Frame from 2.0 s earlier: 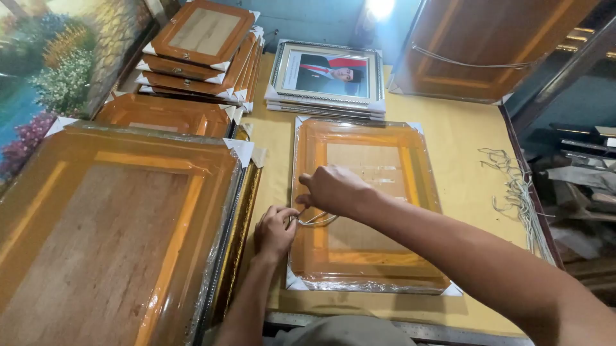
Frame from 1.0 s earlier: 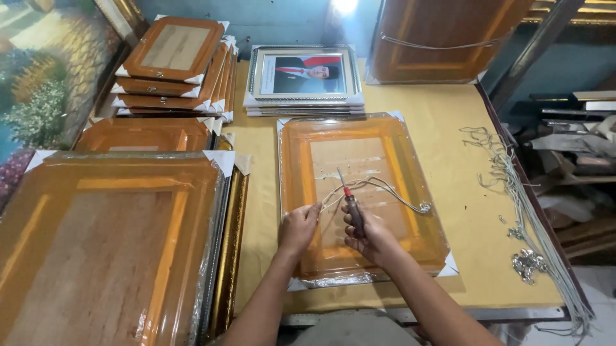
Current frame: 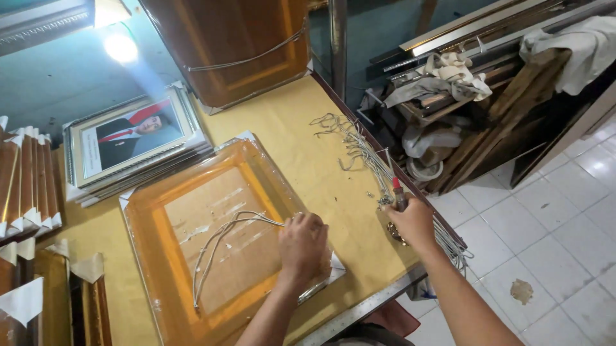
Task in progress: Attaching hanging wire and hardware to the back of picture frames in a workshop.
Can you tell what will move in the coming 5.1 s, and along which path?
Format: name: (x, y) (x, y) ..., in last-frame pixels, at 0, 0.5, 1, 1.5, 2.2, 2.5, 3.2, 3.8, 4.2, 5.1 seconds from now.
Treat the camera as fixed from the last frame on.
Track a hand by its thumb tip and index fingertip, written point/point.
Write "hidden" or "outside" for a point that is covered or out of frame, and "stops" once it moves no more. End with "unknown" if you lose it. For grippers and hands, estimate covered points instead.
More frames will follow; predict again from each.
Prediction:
red-collared screwdriver: (398, 190) (345, 224) (332, 233) (319, 244) stops
grey hanging cord: (236, 219) (229, 231) (220, 237) (179, 287) (181, 287) (197, 282) (198, 275) (188, 283) (180, 280) (182, 268)
small metal ring hanger: (297, 222) (298, 222) (285, 220) (225, 263) (191, 269) (207, 263) (216, 266) (198, 260) (216, 258) (206, 257)
left hand: (325, 229)/(320, 226) (296, 231)/(294, 230) (286, 230)/(282, 233) (215, 274)/(221, 272) (179, 280)/(174, 272) (193, 276)/(193, 269) (201, 277)/(201, 275) (174, 277)/(180, 269) (186, 272)/(198, 270) (165, 270)/(166, 290)
right hand: (384, 211)/(393, 215) (347, 234)/(354, 233) (332, 249)/(341, 233) (221, 271)/(214, 262) (178, 282)/(174, 273) (188, 275)/(185, 262) (208, 279)/(201, 267) (210, 262)/(214, 254) (209, 256)/(208, 259) (207, 259)/(207, 259)

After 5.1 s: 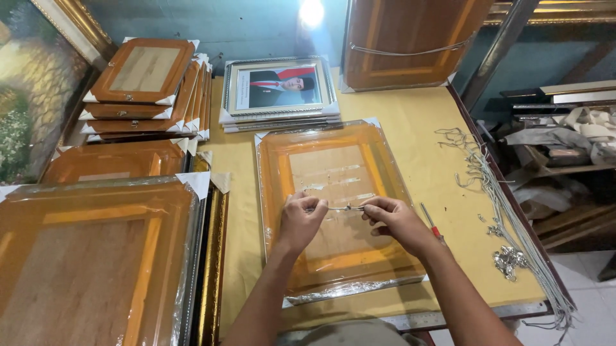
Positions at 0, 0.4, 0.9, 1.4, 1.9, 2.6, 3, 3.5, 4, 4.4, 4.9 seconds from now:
grey hanging cord: (337, 208) (330, 209) (336, 200) (343, 207) (342, 199) (336, 208) (349, 198) (337, 208) (335, 201) (323, 202) (309, 214)
small metal ring hanger: (348, 208) (344, 202) (353, 202) (348, 207) (355, 206) (357, 208) (355, 203) (355, 205) (347, 214) (352, 218) (371, 200)
left hand: (327, 204)/(319, 220) (340, 212)/(339, 209) (334, 205)/(332, 198) (341, 207)/(345, 206) (348, 210)/(348, 210) (352, 213)/(350, 209) (349, 212)/(350, 213) (349, 213)/(347, 208) (333, 203)/(335, 212) (292, 187)/(297, 184) (293, 187)/(297, 198)
right hand: (365, 208)/(359, 209) (359, 210)/(359, 187) (353, 208)/(355, 196) (350, 209)/(349, 206) (355, 210)/(352, 216) (359, 210)/(358, 217) (356, 209)/(354, 215) (355, 209)/(354, 217) (347, 216)/(348, 216) (352, 218)/(353, 218) (374, 204)/(377, 193)

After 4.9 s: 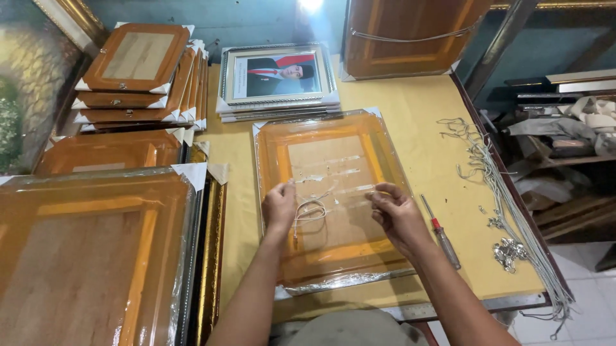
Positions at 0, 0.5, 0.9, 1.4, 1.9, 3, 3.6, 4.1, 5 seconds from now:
grey hanging cord: (308, 209) (287, 206) (293, 199) (300, 186) (295, 180) (291, 182) (356, 186) (352, 188) (347, 188)
small metal ring hanger: (372, 195) (361, 220) hidden hidden hidden hidden (361, 218) stops
left hand: (292, 181)/(296, 192) (312, 229)/(291, 239) (307, 226)/(313, 226) (326, 212)/(321, 199) (336, 206)/(334, 196) (335, 202)/(321, 192) (336, 203)/(334, 192) (349, 211)/(340, 195) (331, 192)/(337, 183)
right hand: (375, 199)/(377, 188) (364, 218)/(361, 208) (321, 216)/(317, 214) (330, 210)/(329, 202) (342, 207)/(343, 204) (341, 200)/(343, 200) (371, 168)/(373, 172) (364, 173)/(361, 179) (366, 184)/(367, 170)

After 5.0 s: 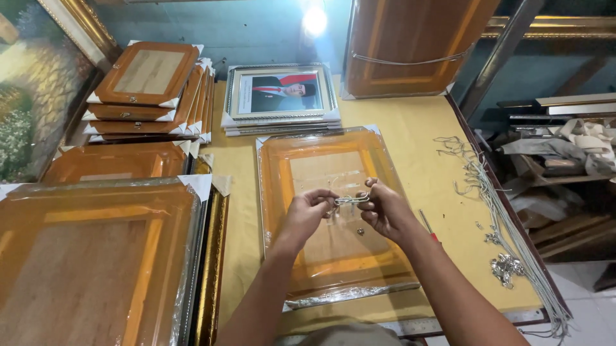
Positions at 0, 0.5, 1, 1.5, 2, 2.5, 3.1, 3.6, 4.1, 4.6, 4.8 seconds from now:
grey hanging cord: (348, 200) (358, 175) (357, 184) (416, 173) (510, 200) (525, 220) hidden hidden hidden hidden hidden
small metal ring hanger: (361, 232) (361, 232) (361, 232) (361, 232) (361, 232) (361, 232) (361, 232) (356, 231) (334, 224) (331, 213) (334, 213)
left hand: (332, 204)/(338, 195) (267, 200)/(274, 198) (288, 210)/(292, 207) (425, 167)/(425, 167) (451, 144)/(442, 155) (488, 159)/(481, 145) (338, 237)/(337, 228) (324, 248)/(326, 242) (331, 231)/(333, 225) (325, 218)/(327, 212) (329, 219)/(329, 210)
right hand: (367, 196)/(368, 183) (457, 155)/(463, 150) (428, 163)/(415, 158) (439, 143)/(433, 128) (590, 262)/(587, 261) (584, 290)/(589, 283) (404, 230)/(399, 222) (358, 233)/(360, 234) (337, 226)/(332, 227) (334, 214)/(329, 213) (335, 213)/(330, 212)

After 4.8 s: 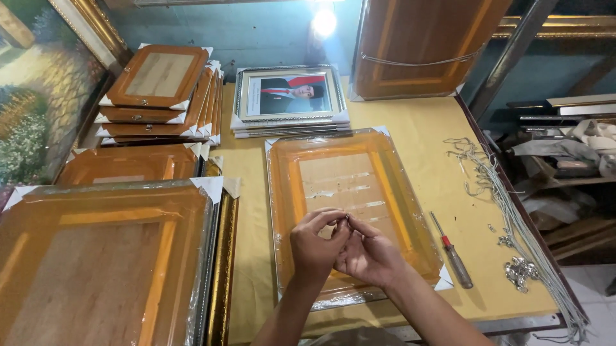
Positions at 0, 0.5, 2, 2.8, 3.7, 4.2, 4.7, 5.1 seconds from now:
small metal ring hanger: (346, 217) (351, 214) (340, 224) (334, 234) hidden hidden hidden hidden
left hand: (345, 225)/(345, 216) (346, 221)/(352, 218) (336, 229)/(339, 224) (328, 238)/(329, 240) (329, 234)/(329, 235) (334, 229)/(339, 233) (337, 226)/(341, 229) (341, 222)/(342, 226)
right hand: (350, 218)/(344, 217) (355, 216)/(352, 215) (344, 220)/(336, 217) (335, 234)/(335, 231) (349, 230)/(349, 228) (346, 230)/(342, 220) (343, 227)/(340, 216) (345, 222)/(345, 211)

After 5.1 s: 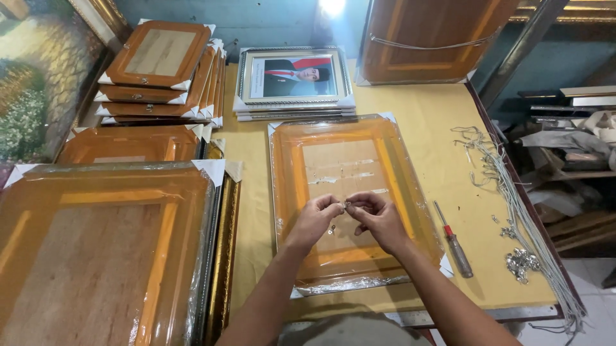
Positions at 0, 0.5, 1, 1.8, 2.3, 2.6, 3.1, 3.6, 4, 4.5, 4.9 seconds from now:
small metal ring hanger: (331, 230) (331, 230) (331, 230) (331, 230) (331, 230) (331, 230) (331, 230) (322, 231) (326, 229) (335, 216) (337, 213)
left hand: (344, 209)/(345, 213) (342, 210)/(341, 215) (347, 218)/(346, 208) (420, 231)/(425, 229) (483, 244)/(481, 226) (427, 218)/(426, 211) (340, 234)/(340, 222) (324, 234)/(324, 229) (327, 231)/(330, 229) (336, 215)/(333, 206) (338, 212)/(333, 208)
right hand: (348, 210)/(348, 199) (348, 210)/(345, 206) (346, 211)/(349, 209) (423, 230)/(423, 233) (534, 255)/(532, 255) (519, 242)/(515, 238) (368, 214)/(366, 211) (347, 203)/(351, 204) (344, 200)/(350, 205) (349, 214)/(347, 203) (347, 216)/(344, 208)

